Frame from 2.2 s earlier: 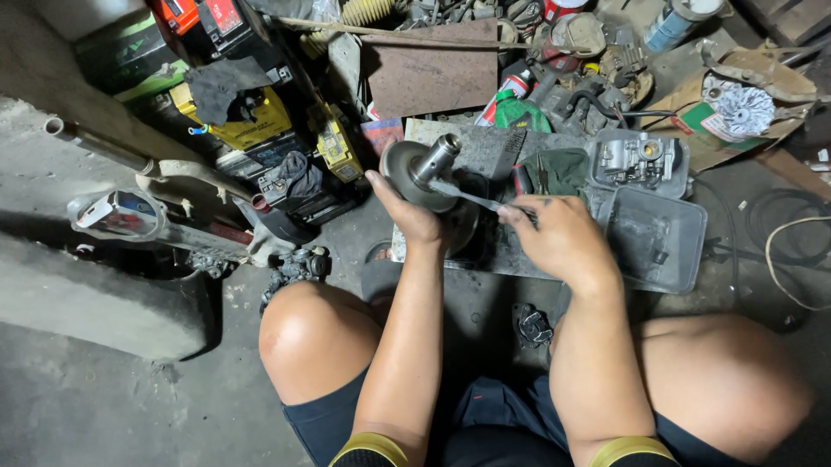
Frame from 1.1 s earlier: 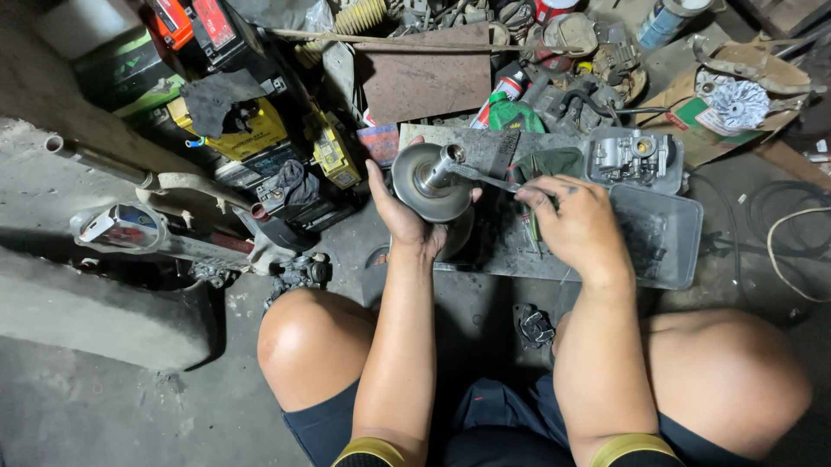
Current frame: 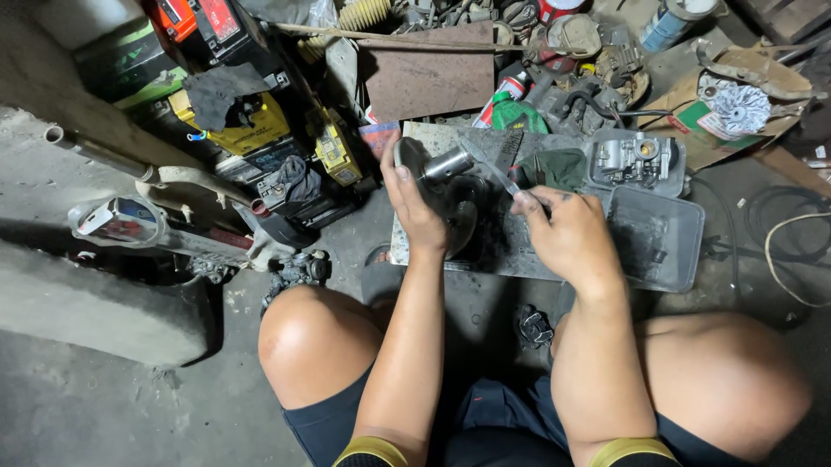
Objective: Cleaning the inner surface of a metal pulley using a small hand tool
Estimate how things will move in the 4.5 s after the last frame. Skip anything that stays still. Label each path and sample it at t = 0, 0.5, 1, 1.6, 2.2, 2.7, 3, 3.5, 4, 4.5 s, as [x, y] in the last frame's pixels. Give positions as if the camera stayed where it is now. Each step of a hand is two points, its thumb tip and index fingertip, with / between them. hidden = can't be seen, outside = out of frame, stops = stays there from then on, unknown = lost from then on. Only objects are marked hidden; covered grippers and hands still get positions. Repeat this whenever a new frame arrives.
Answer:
small dark cleaning brush: [504, 179] [507, 181] [509, 191] [519, 196] [516, 197] [512, 201] stops
left hand: [400, 168]/[396, 132] [391, 162]/[395, 126] [386, 163]/[392, 129] [412, 165]/[390, 115] [430, 173]/[399, 111] [430, 177]/[407, 113] [426, 172]/[407, 115] [419, 168]/[398, 116] [426, 169]/[405, 117] [425, 171]/[409, 117]
right hand: [526, 197]/[518, 209] [536, 197]/[524, 197] [543, 198]/[532, 197] [551, 202]/[545, 226] [548, 203]/[542, 226] [537, 201]/[535, 220] [535, 205]/[534, 221] [535, 209]/[531, 222] [537, 194]/[539, 205] [537, 203]/[538, 244]

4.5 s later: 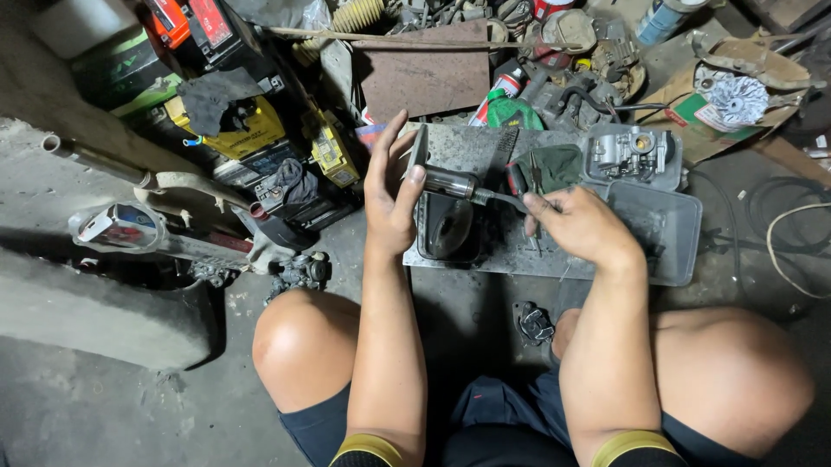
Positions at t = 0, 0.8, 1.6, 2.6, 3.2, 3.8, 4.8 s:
metal pulley with hollow shaft: [430, 179] [433, 179] [445, 184] [437, 181] [438, 176] [439, 178] [446, 186]
small dark cleaning brush: [506, 200] [509, 200] [536, 145] [524, 174] [522, 188] [531, 177] [533, 181]
left hand: [420, 169]/[403, 115] [425, 166]/[403, 113] [392, 159]/[440, 122] [387, 143]/[439, 141] [419, 151]/[412, 128] [429, 153]/[418, 126] [407, 163]/[438, 126]
right hand: [533, 199]/[536, 240] [535, 201]/[537, 237] [553, 173]/[547, 157] [539, 184]/[535, 175] [531, 191]/[528, 185] [543, 188]/[536, 181] [544, 183]/[536, 178]

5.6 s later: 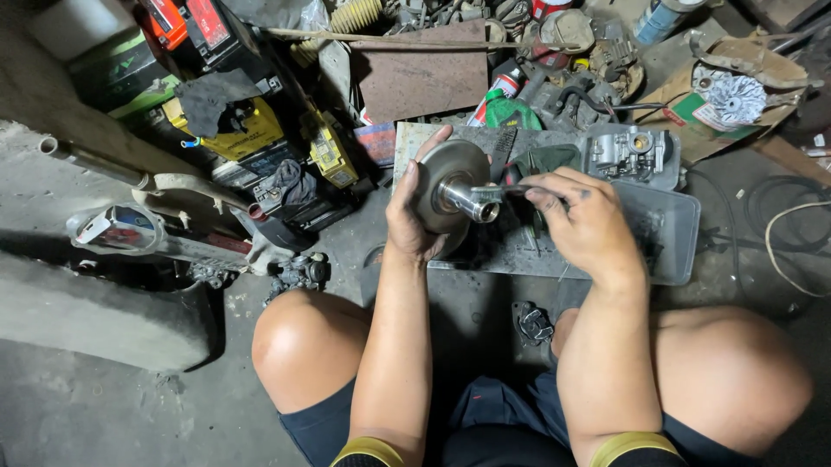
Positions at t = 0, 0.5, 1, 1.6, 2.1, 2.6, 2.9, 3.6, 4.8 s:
metal pulley with hollow shaft: [452, 188] [452, 188] [447, 186] [441, 183] [437, 179] [430, 173] [431, 176] [437, 179] [440, 180]
small dark cleaning brush: [517, 189] [516, 189] [520, 186] [527, 182] [526, 190] [546, 177] [508, 189] [508, 192] [519, 197]
left hand: [410, 164]/[444, 125] [407, 164]/[447, 125] [400, 161]/[444, 126] [391, 155]/[439, 126] [403, 159]/[418, 126] [404, 151]/[411, 127] [381, 145]/[427, 142] [387, 146]/[437, 149] [384, 148]/[442, 141]
right hand: [527, 191]/[521, 188] [522, 191]/[518, 181] [526, 191]/[525, 180] [532, 187]/[531, 178] [530, 194]/[534, 185] [547, 182]/[545, 181] [512, 196]/[515, 185] [510, 197]/[517, 184] [521, 203]/[528, 191]

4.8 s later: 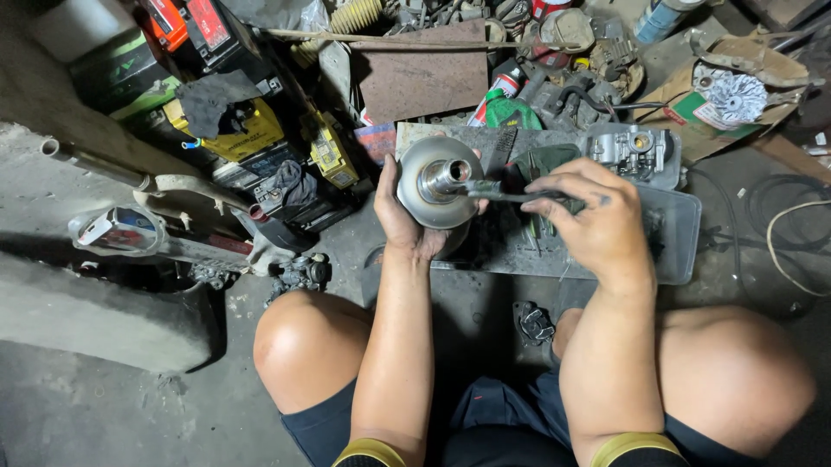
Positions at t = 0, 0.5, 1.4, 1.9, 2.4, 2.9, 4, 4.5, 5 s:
metal pulley with hollow shaft: [440, 180] [439, 181] [447, 189] [447, 186] [441, 188] [454, 194] [444, 188] [430, 177] [432, 171]
small dark cleaning brush: [519, 197] [546, 180] [520, 200] [519, 207] [521, 203] [534, 170] [511, 203] [505, 191] [476, 216]
left hand: [384, 148]/[443, 141] [383, 153]/[439, 134] [394, 163]/[455, 135] [396, 160]/[454, 135] [385, 163]/[446, 130] [396, 168]/[463, 136] [395, 151]/[444, 135] [373, 154]/[424, 121] [377, 161]/[420, 122]
right hand: [522, 203]/[528, 190] [545, 188]/[548, 180] [525, 208]/[525, 195] [525, 215]/[524, 203] [526, 215]/[527, 202] [530, 180]/[534, 173] [522, 213]/[523, 207] [517, 201]/[514, 196] [492, 221]/[482, 218]

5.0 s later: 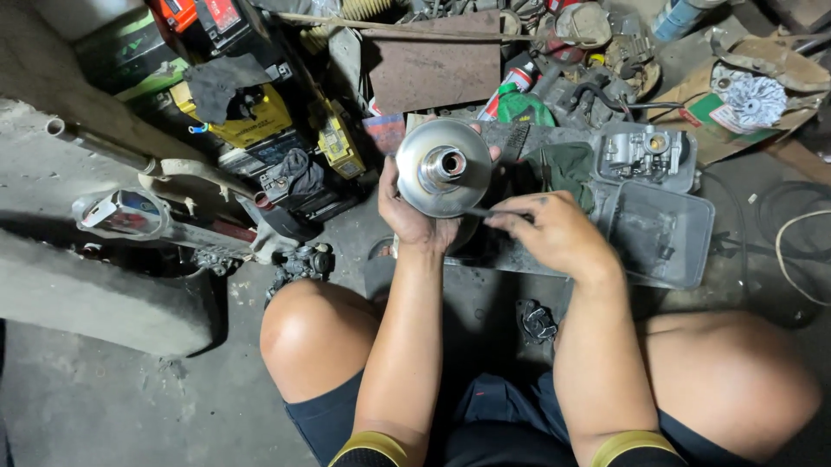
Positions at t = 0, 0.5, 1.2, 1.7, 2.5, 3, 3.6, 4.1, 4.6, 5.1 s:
metal pulley with hollow shaft: [443, 166] [442, 166] [438, 167] [444, 168] [450, 168] [442, 164] [432, 167] [435, 167] [443, 173] [457, 188]
small dark cleaning brush: [486, 213] [508, 186] [492, 207] [489, 205] [483, 213] [489, 207] [496, 193] [496, 210] [502, 210] [527, 174]
left hand: [387, 155]/[431, 116] [389, 157]/[430, 120] [389, 155]/[429, 121] [388, 159]/[429, 123] [396, 157]/[436, 118] [380, 161]/[422, 118] [374, 168]/[407, 121] [377, 162]/[415, 122] [385, 159]/[432, 120] [414, 151]/[473, 132]
right hand: [501, 217]/[491, 214] [520, 197]/[513, 192] [501, 216]/[499, 208] [500, 212]/[495, 204] [490, 217]/[484, 214] [511, 217]/[503, 218] [508, 206]/[506, 207] [510, 221]/[505, 218] [517, 220]/[513, 221] [537, 185]/[530, 181]

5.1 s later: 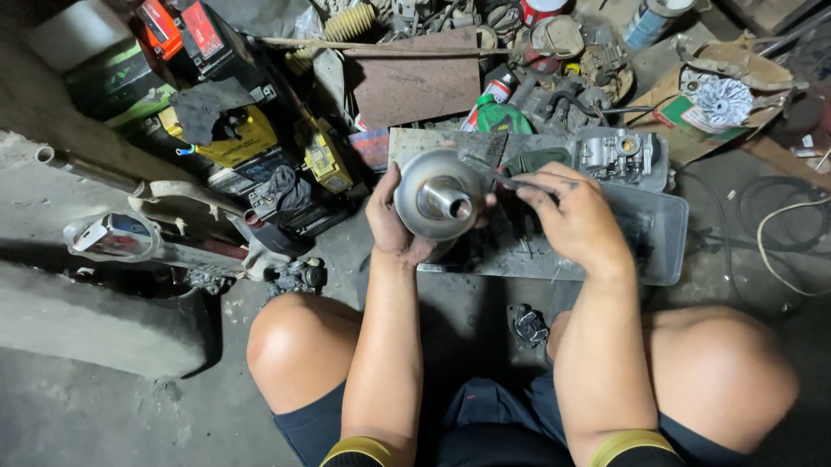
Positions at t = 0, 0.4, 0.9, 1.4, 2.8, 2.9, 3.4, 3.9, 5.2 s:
metal pulley with hollow shaft: [439, 196] [445, 208] [437, 203] [427, 191] [421, 176] [421, 175] [426, 177] [460, 183] [471, 174]
small dark cleaning brush: [506, 180] [507, 199] [505, 198] [482, 226] [465, 231] [471, 212] [522, 174] [530, 170] [541, 158]
left hand: [396, 161]/[453, 141] [406, 164]/[472, 165] [389, 158]/[461, 155] [376, 159]/[436, 134] [368, 168]/[404, 130] [370, 170]/[401, 134] [390, 166]/[408, 133] [450, 175]/[433, 126] [444, 194]/[407, 118]
right hand: [516, 190]/[510, 186] [525, 201]/[518, 200] [519, 198]/[510, 199] [502, 223]/[496, 228] [482, 232]/[478, 234] [486, 216]/[481, 218] [503, 200]/[498, 189] [507, 191]/[512, 185] [506, 182]/[507, 205]

